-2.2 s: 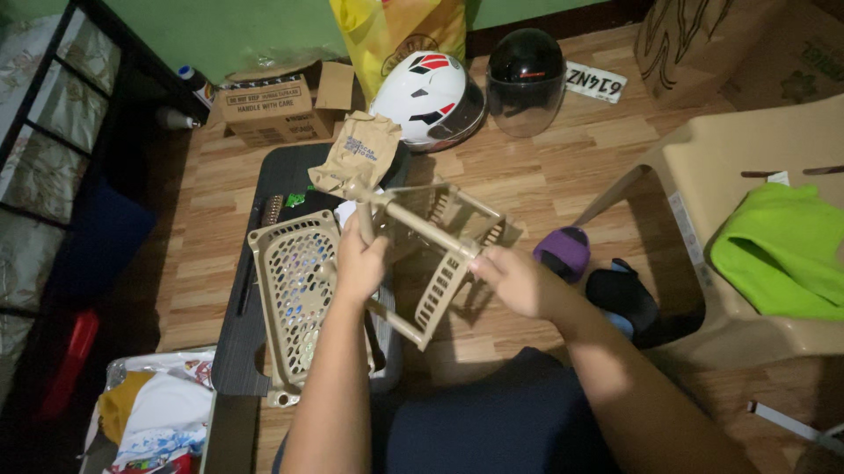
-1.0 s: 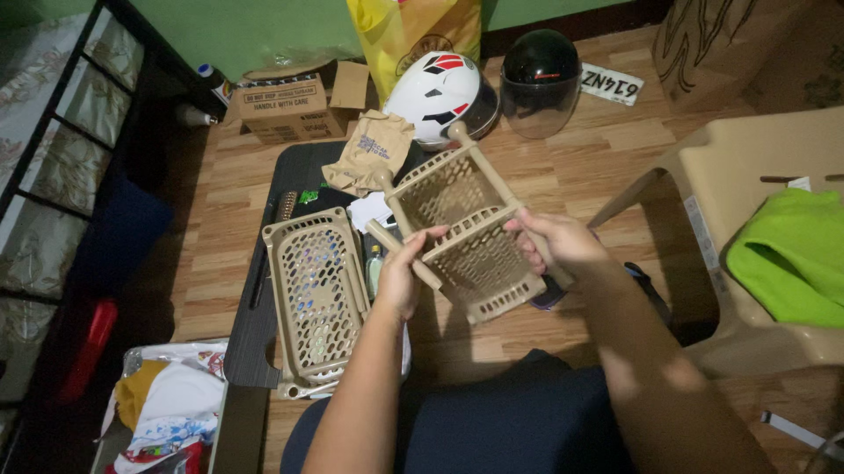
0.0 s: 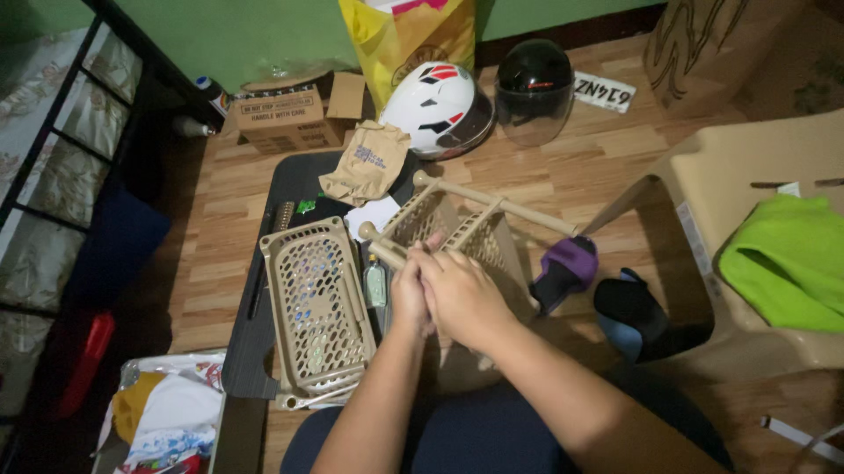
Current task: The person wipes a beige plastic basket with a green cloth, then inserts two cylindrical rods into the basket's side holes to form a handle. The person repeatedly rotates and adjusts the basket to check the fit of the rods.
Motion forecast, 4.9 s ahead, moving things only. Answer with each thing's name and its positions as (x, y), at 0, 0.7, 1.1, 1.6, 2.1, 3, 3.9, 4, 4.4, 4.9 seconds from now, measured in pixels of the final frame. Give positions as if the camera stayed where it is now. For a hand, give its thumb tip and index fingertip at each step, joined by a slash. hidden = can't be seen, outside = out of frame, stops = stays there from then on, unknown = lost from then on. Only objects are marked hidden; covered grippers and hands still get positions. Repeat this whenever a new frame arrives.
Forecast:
beige cylindrical plastic rod: (400, 262) (455, 236) (484, 245) (471, 262) (479, 256) (451, 300) (451, 311) (457, 314) (446, 319) (466, 341)
left hand: (417, 247)/(440, 235) (393, 239)/(433, 231) (405, 235)/(424, 219) (411, 235)/(421, 214) (413, 236)/(381, 222) (398, 230)/(417, 237) (394, 219)/(411, 228) (401, 219)/(418, 223) (389, 217)/(408, 226) (393, 221)/(414, 237)
right hand: (425, 281)/(413, 248) (445, 252)/(449, 231) (469, 253)/(471, 241) (456, 267)/(454, 251) (484, 277)/(474, 257) (450, 300)/(445, 313) (445, 289)/(436, 309) (449, 287)/(439, 304) (441, 303)/(433, 319) (446, 291)/(439, 318)

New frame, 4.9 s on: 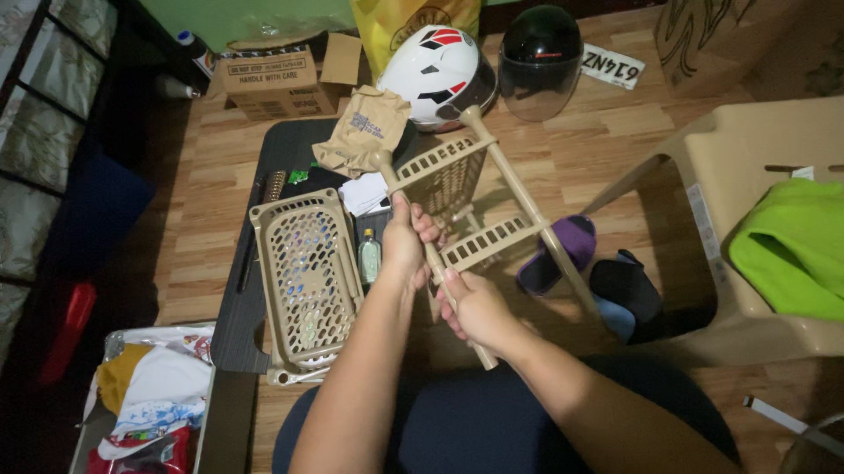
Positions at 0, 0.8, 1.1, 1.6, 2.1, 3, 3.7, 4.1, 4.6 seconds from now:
beige cylindrical plastic rod: (468, 323) (469, 313) (463, 308) (433, 299) (446, 302) (586, 335) hidden hidden (561, 182)
left hand: (395, 194)/(417, 212) (416, 205)/(433, 217) (437, 226)/(438, 229) (410, 225)/(414, 223) (417, 229)/(411, 223) (402, 215)/(408, 219) (468, 273)/(453, 246) (473, 265)/(456, 271) (437, 238)/(442, 253)
right hand: (449, 270)/(440, 298) (451, 260)/(443, 288) (443, 257)/(438, 287) (535, 214)/(544, 206) (532, 217)/(523, 228) (552, 212)/(556, 203) (514, 236)/(514, 224) (485, 235)/(484, 227) (547, 187)/(603, 162)

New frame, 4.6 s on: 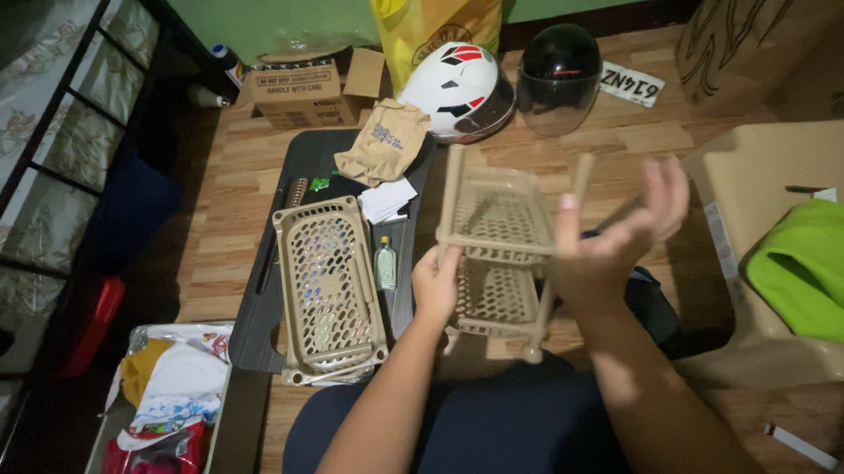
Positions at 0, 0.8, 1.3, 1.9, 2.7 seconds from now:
beige cylindrical plastic rod: (579, 195) (581, 179) (580, 164) (593, 198) (596, 210)
left hand: (456, 246)/(460, 261) (478, 257)/(481, 264) (465, 252)/(472, 252) (468, 257)/(469, 268) (467, 261)/(471, 264)
right hand: (567, 198)/(622, 175) (559, 182)/(561, 195) (584, 180)/(556, 196) (649, 152)/(584, 194) (636, 163)/(579, 217)

